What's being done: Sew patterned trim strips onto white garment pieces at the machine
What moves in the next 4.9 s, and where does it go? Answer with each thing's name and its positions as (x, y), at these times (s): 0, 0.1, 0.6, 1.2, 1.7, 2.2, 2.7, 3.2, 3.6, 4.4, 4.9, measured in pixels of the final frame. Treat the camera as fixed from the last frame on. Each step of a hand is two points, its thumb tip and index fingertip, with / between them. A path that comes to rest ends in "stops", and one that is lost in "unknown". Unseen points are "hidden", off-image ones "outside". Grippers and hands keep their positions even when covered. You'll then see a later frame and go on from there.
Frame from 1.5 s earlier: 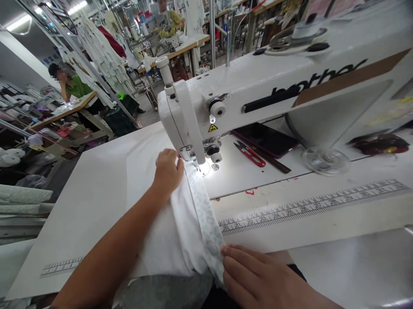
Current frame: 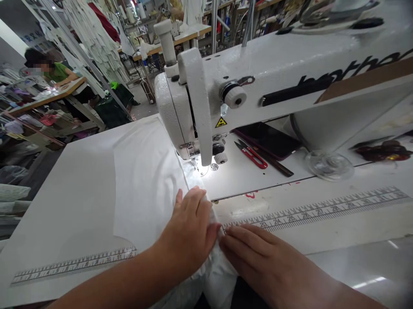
white garment with patterned trim: (169, 204) (168, 205) (168, 204) (168, 194) (168, 193) (163, 178) (157, 173) (159, 176) (158, 175) (173, 191) (173, 196)
left hand: (213, 215)/(213, 203) (217, 216)/(216, 200) (203, 203)/(203, 192) (208, 223)/(212, 222) (206, 218)/(212, 215) (195, 187)/(203, 186) (189, 174)/(191, 175) (188, 170)/(185, 177) (187, 168)/(181, 179) (193, 190)/(197, 177) (182, 182)/(191, 182)
right hand: (236, 267)/(221, 252) (240, 267)/(222, 253) (240, 263)/(226, 255) (227, 239)/(214, 222) (229, 229)/(212, 218) (217, 195)/(211, 194) (215, 194)/(197, 179) (214, 199)/(199, 190) (215, 200)/(202, 195) (220, 187)/(224, 191) (215, 185)/(205, 184)

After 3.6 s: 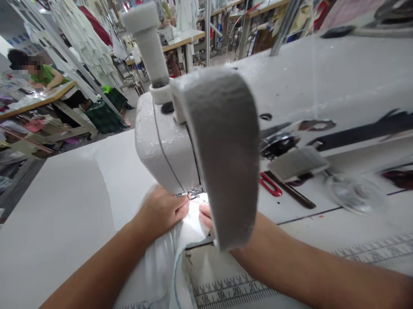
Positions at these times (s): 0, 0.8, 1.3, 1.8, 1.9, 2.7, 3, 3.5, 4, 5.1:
white garment with patterned trim: (148, 206) (168, 230) (168, 235) (169, 231) (170, 231) (171, 227) (174, 229) (173, 230) (170, 232) (168, 227)
left hand: (184, 197)/(177, 210) (193, 228)/(197, 209) (178, 219)/(190, 217) (180, 212)/(189, 215) (181, 213)/(190, 217) (182, 209)/(194, 198) (166, 244)/(188, 232) (197, 219)/(203, 202) (199, 223)/(207, 207) (199, 229)/(210, 215)
right hand: (219, 236)/(203, 229) (228, 229)/(231, 230) (219, 219)/(206, 215) (224, 225)/(207, 217) (226, 226)/(209, 219) (225, 216)/(207, 210) (225, 216)/(208, 214) (217, 207)/(215, 214) unknown

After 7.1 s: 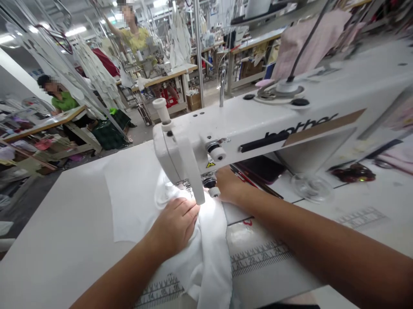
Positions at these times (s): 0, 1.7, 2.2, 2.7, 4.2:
white garment with patterned trim: (173, 227) outside hidden outside (137, 295)
left hand: (194, 217)/(203, 207) outside outside unknown

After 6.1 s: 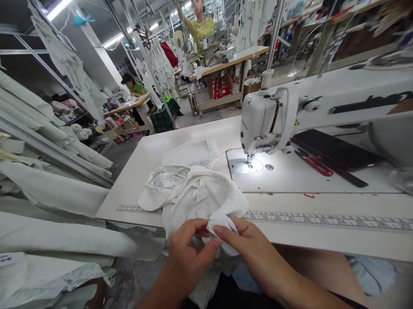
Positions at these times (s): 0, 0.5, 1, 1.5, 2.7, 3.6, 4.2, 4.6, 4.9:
dark-handled awl: (337, 169) (337, 169) (337, 169) (337, 169) (337, 169) (337, 169) (334, 161) (373, 192) (384, 191)
left hand: (211, 236)/(210, 225) (211, 245)/(221, 243) (219, 238)/(214, 238) (243, 217)/(249, 222) (254, 225)/(259, 219) (245, 231)/(249, 228) (241, 211)/(241, 215) (240, 212)/(242, 215) (240, 214)/(243, 216)
right hand: (214, 224)/(209, 232) (217, 229)/(215, 234) (219, 235)/(231, 249) (231, 238)/(234, 245) (256, 222)/(255, 204) (254, 232)/(247, 211) (333, 165)/(319, 164) (370, 197)/(366, 193) (385, 194)/(369, 189)

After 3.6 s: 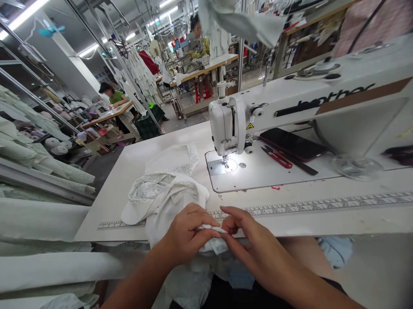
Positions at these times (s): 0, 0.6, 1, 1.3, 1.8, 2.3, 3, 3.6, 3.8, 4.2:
white garment with patterned trim: (176, 215) (175, 211) (177, 207) (177, 208) (177, 207) (177, 207) (176, 206) (175, 205) (173, 205) (174, 212)
dark-handled awl: (295, 160) (289, 155) (320, 179) (328, 177) hidden hidden hidden (292, 160) (294, 161) (313, 174)
left hand: (218, 231)/(222, 227) (217, 211)/(218, 215) (216, 213)/(218, 215) (216, 215)/(219, 216) (217, 218)/(219, 219) (219, 219)/(221, 219) (220, 220)/(218, 225) (214, 213)/(217, 210) (200, 210)/(214, 215) (200, 215)/(208, 212)
right hand: (227, 230)/(219, 211) (289, 158)/(280, 159) (319, 183)/(317, 180) (329, 179)/(319, 176) (243, 238)/(220, 219) (245, 236)/(221, 219) (237, 233)/(214, 218) (295, 156)/(289, 153) (295, 156)/(288, 154) (213, 207)/(203, 200)

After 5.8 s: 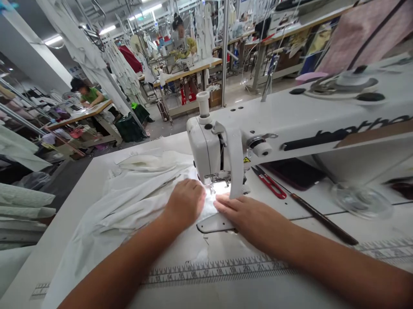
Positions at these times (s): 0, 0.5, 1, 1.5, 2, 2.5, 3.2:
white garment with patterned trim: (132, 206) (138, 207) (139, 207) (144, 204) (142, 204) stops
left hand: (205, 193)/(204, 197) (206, 202)/(211, 210) (207, 205)/(212, 211) (207, 202)/(212, 206) (214, 202)/(212, 205) (212, 199)/(214, 204) (210, 206)/(219, 202)
right hand: (235, 216)/(213, 207) (233, 205)/(213, 200) (233, 203)/(215, 201) (233, 203)/(221, 206) (221, 199)/(219, 204) (226, 202)/(223, 209) (236, 207)/(227, 210)

